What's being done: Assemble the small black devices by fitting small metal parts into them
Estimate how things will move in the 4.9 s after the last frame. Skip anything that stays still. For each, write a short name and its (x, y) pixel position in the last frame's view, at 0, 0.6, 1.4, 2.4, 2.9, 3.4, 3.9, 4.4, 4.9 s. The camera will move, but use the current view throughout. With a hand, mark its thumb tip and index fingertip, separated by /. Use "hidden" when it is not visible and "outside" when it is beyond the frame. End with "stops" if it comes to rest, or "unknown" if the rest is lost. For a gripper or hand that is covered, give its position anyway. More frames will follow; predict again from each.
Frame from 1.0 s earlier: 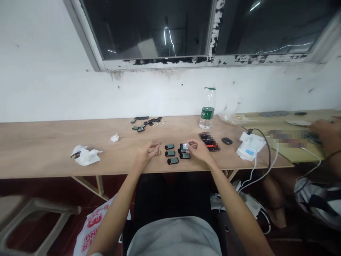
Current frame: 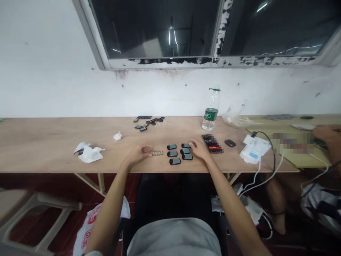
small black device with grey face: (187, 156) (187, 156) (187, 156) (187, 157) (185, 152) (180, 151) (180, 151) (187, 151) (191, 157)
tiny gold metal part: (152, 153) (152, 153) (152, 153) (152, 153) (154, 146) (164, 148) (173, 149) (184, 151) (188, 157)
left hand: (153, 154)/(153, 150) (147, 148)/(150, 149) (147, 148)/(150, 149) (153, 155)/(155, 151) (155, 149)/(156, 147) (176, 155)/(179, 149) (178, 154)/(177, 148) (172, 152)/(170, 149) (156, 156)/(155, 150)
right hand: (190, 143)/(188, 140) (195, 148)/(193, 149) (194, 148)/(193, 149) (187, 156)/(192, 156) (188, 153)/(189, 152) (182, 151)/(181, 148) (181, 151)/(179, 148) (188, 150)/(188, 150) (192, 156)/(193, 155)

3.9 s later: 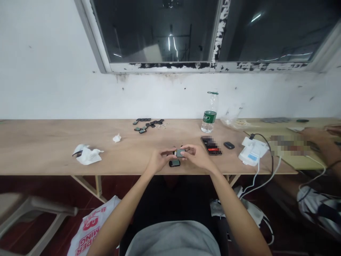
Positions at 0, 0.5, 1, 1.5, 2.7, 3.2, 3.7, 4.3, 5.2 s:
small black device with grey face: (184, 153) (184, 153) (184, 153) (184, 153) hidden hidden hidden hidden (191, 153)
small black device with grey face: (179, 153) (186, 153) (190, 159) (187, 160) stops
small black device with grey face: (175, 163) (175, 163) (175, 163) (175, 163) (173, 150) (173, 151) (172, 152) (173, 156) (174, 164)
tiny gold metal part: (173, 151) (183, 153) (188, 159) hidden hidden hidden hidden hidden hidden
tiny gold metal part: (153, 155) (153, 155) (153, 155) (153, 155) (157, 148) (163, 150) (169, 152) (169, 156) (172, 165)
left hand: (177, 156)/(176, 150) (171, 154)/(170, 151) (155, 158)/(155, 152) (153, 158)/(153, 156) (157, 150)/(158, 148) (169, 152)/(172, 148) (171, 155)/(171, 149) (173, 161)/(175, 154) (164, 156)/(164, 153)
right hand: (180, 153)/(179, 150) (188, 152)/(187, 152) (191, 158)/(193, 157) (184, 156)/(183, 157) (176, 150)/(178, 149) (175, 149)/(176, 148) (174, 151)/(175, 150) (175, 154)/(174, 154) (194, 152)/(192, 153)

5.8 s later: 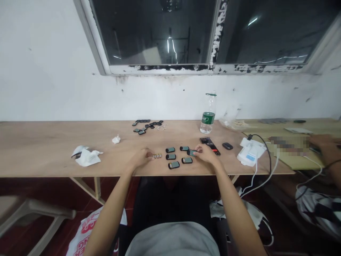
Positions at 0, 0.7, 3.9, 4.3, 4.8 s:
small black device with grey face: (191, 153) (178, 151) hidden hidden hidden
small black device with grey face: (170, 157) (170, 157) (170, 157) (173, 155) (173, 151)
tiny gold metal part: (155, 156) (169, 153) hidden hidden hidden
tiny gold metal part: (157, 156) (157, 156) (157, 156) (156, 156) (163, 150)
left hand: (155, 158)/(154, 157) (170, 154)/(170, 152) (154, 159)/(156, 157) (155, 159)/(155, 158) (164, 152)/(165, 149)
right hand: (194, 153)/(195, 152) (180, 151)/(180, 150) (177, 158)/(172, 152) (175, 158)/(172, 155) (174, 153)/(173, 150)

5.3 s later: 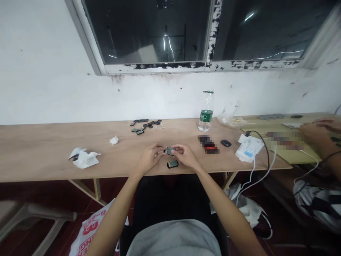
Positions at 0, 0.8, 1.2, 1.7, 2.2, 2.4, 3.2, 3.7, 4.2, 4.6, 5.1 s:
small black device with grey face: (183, 147) (183, 147) (183, 147) (186, 147) (188, 148) (190, 147) (177, 148) (174, 150) (171, 153) (181, 144) (185, 147)
tiny gold metal part: hidden hidden hidden hidden (156, 155) (157, 154) (166, 151) (168, 151) (168, 153) (179, 143) hidden
left hand: (166, 153)/(168, 150) (166, 157)/(167, 151) (170, 156)/(168, 152) (170, 158)/(170, 156) (157, 153)/(159, 153) (158, 157)/(158, 154) (168, 152)/(168, 150) (168, 153)/(171, 150) (169, 156)/(169, 150) (165, 152)/(165, 148) (159, 158)/(160, 154)
right hand: (171, 151)/(170, 148) (170, 155)/(167, 152) (184, 147)/(178, 145) (192, 149)/(186, 148) (191, 150)/(189, 147) (191, 149)/(189, 145) (179, 147)/(179, 145) (175, 150)/(174, 147) (173, 152)/(171, 149) (184, 144)/(184, 141) (189, 147)/(186, 145)

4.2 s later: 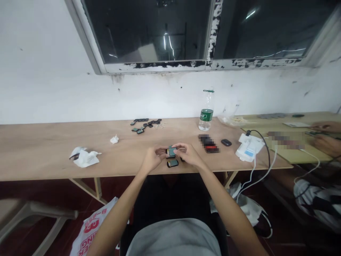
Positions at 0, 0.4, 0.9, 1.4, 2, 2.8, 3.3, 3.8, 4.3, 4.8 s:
small black device with grey face: (171, 152) (181, 143) (185, 146) stops
tiny gold metal part: (168, 152) (179, 142) hidden hidden hidden hidden hidden hidden hidden hidden
tiny gold metal part: (159, 154) (159, 154) (159, 154) (159, 154) (159, 154) (168, 149) (167, 150) (168, 151) (167, 150) hidden
left hand: (169, 155)/(169, 149) (165, 151)/(165, 147) (159, 157)/(160, 153) (159, 155)/(161, 154) (160, 155)/(161, 154) (168, 152)/(169, 148) (168, 151)/(170, 150) (170, 154)/(168, 149) (170, 154)/(170, 148) (173, 147)/(172, 146)
right hand: (173, 151)/(171, 148) (184, 144)/(184, 141) (189, 146)/(186, 144) (186, 147)/(183, 145) (171, 147)/(170, 148) (177, 146)/(177, 145) (175, 148)/(174, 147) (173, 150)/(172, 148) (172, 150)/(171, 148) (191, 140)/(186, 138)

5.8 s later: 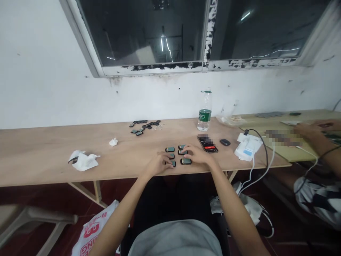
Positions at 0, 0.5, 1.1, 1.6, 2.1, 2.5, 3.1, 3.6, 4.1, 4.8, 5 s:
small black device with grey face: (182, 147) (182, 147) (182, 147) (182, 147) (182, 147) (187, 146) (186, 145) (175, 151) stops
left hand: (174, 166)/(174, 166) (175, 162)/(174, 162) (163, 153)/(165, 152) (161, 153)/(164, 154) (161, 153)/(163, 154) (161, 153)/(163, 154) (167, 152)/(166, 154) (170, 156)/(171, 154) stops
right hand: (185, 157)/(181, 155) (187, 152)/(183, 151) (187, 149)/(183, 147) (187, 149)/(183, 147) (188, 149)/(183, 147) (190, 148)/(188, 147) (189, 144)/(187, 142) (177, 150)/(175, 147) (175, 152)/(173, 149) stops

